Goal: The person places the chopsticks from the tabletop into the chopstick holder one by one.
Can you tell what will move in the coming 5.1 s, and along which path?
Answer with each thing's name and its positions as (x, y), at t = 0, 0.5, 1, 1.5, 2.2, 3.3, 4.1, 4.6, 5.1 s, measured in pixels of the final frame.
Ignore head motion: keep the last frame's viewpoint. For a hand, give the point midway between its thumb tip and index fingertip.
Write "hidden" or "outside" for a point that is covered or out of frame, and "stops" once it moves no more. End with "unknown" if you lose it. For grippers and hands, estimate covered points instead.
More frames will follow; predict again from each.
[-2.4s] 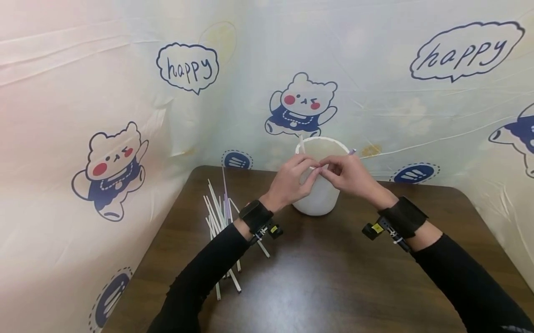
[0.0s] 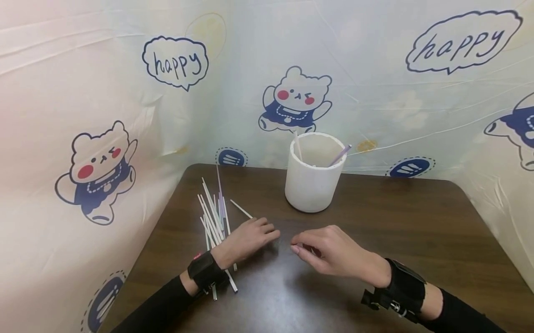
pale green chopstick: (253, 219) (261, 212) (286, 250) (295, 267) (294, 256) (304, 156) (316, 155) (319, 163) (319, 165)
left hand: (270, 238) (273, 230) (284, 283) (286, 304) (282, 289) (300, 152) (319, 153) (322, 163) (321, 165)
right hand: (292, 251) (293, 233) (287, 227) (290, 244) (291, 236) (307, 161) (316, 166) stops

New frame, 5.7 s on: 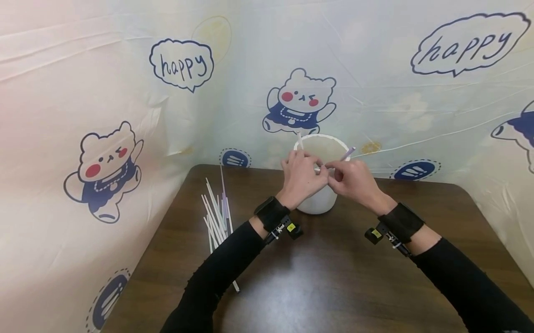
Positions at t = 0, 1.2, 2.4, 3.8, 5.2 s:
pinkish white chopstick: (222, 256) (222, 256) (221, 254) (283, 244) (311, 231)
left hand: (323, 170) (250, 231) (240, 276) (304, 278) (317, 261)
right hand: (325, 173) (304, 209) (293, 256) (294, 234) (303, 210)

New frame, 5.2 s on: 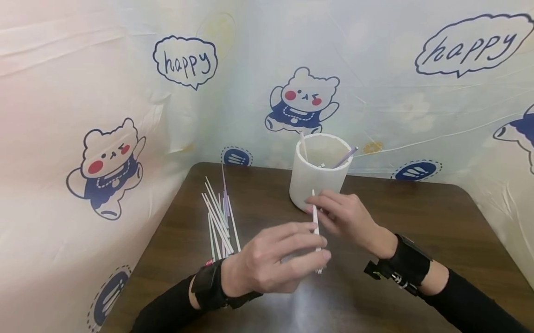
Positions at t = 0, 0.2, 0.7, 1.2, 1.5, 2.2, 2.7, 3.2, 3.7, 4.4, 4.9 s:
pinkish white chopstick: (316, 229) (322, 204) (334, 152) (329, 141) (327, 146) (320, 161) stops
left hand: (323, 260) (328, 224) (340, 146) (337, 134) (333, 142) (323, 160) (323, 165) (310, 160) (262, 214) (239, 259) (245, 260)
right hand: (307, 209) (312, 186) (322, 155) (315, 157) (314, 161) (314, 169) (317, 172) (317, 170) (295, 203) (280, 264) (284, 265)

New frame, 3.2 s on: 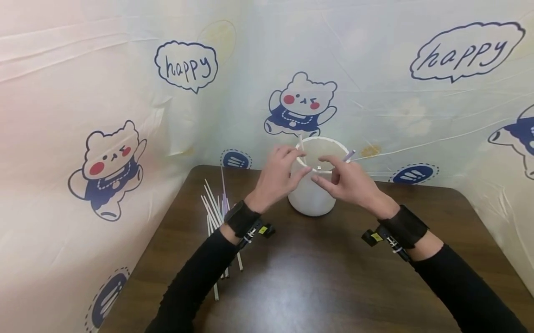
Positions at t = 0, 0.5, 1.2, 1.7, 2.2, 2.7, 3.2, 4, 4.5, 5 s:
white chopstick: (236, 236) (236, 236) (234, 231) (236, 231) (243, 232) (253, 224) (280, 227) (307, 240) (317, 192) (335, 138)
left hand: (308, 163) (260, 216) (238, 261) (243, 262) (252, 260) (264, 249) (289, 273) (302, 288) (315, 212) (342, 130)
right hand: (315, 172) (293, 204) (277, 265) (282, 266) (287, 258) (297, 236) (299, 219) (302, 224) (315, 186) (327, 157)

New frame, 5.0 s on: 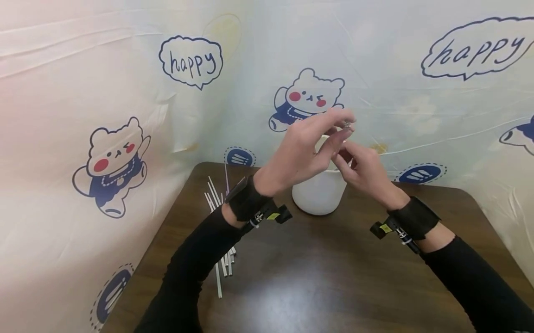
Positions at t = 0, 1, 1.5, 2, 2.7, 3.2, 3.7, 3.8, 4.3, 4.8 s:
white chopstick: (344, 137) (333, 155) (327, 166) stops
pale pink chopstick: hidden hidden hidden hidden hidden (220, 223) (220, 222) (221, 222) (223, 218) (236, 199)
left hand: (352, 129) (340, 154) (335, 168) (319, 165) (241, 211) (229, 243) (229, 246) (228, 245) (231, 236) (248, 216)
right hand: (334, 156) (329, 165) (328, 169) (328, 167) (293, 231) (286, 258) (288, 258) (289, 257) (291, 252) (299, 238)

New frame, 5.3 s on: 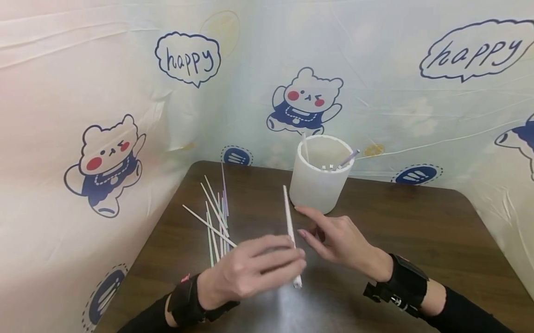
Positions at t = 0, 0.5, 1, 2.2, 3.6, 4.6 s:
pale pink chopstick: (290, 233) (306, 267) (307, 229) (330, 146) (325, 169) (328, 168)
left hand: (301, 267) (311, 312) (314, 258) (334, 144) (322, 172) (228, 228)
right hand: (299, 224) (297, 237) (299, 212) (316, 160) (319, 172) (286, 239)

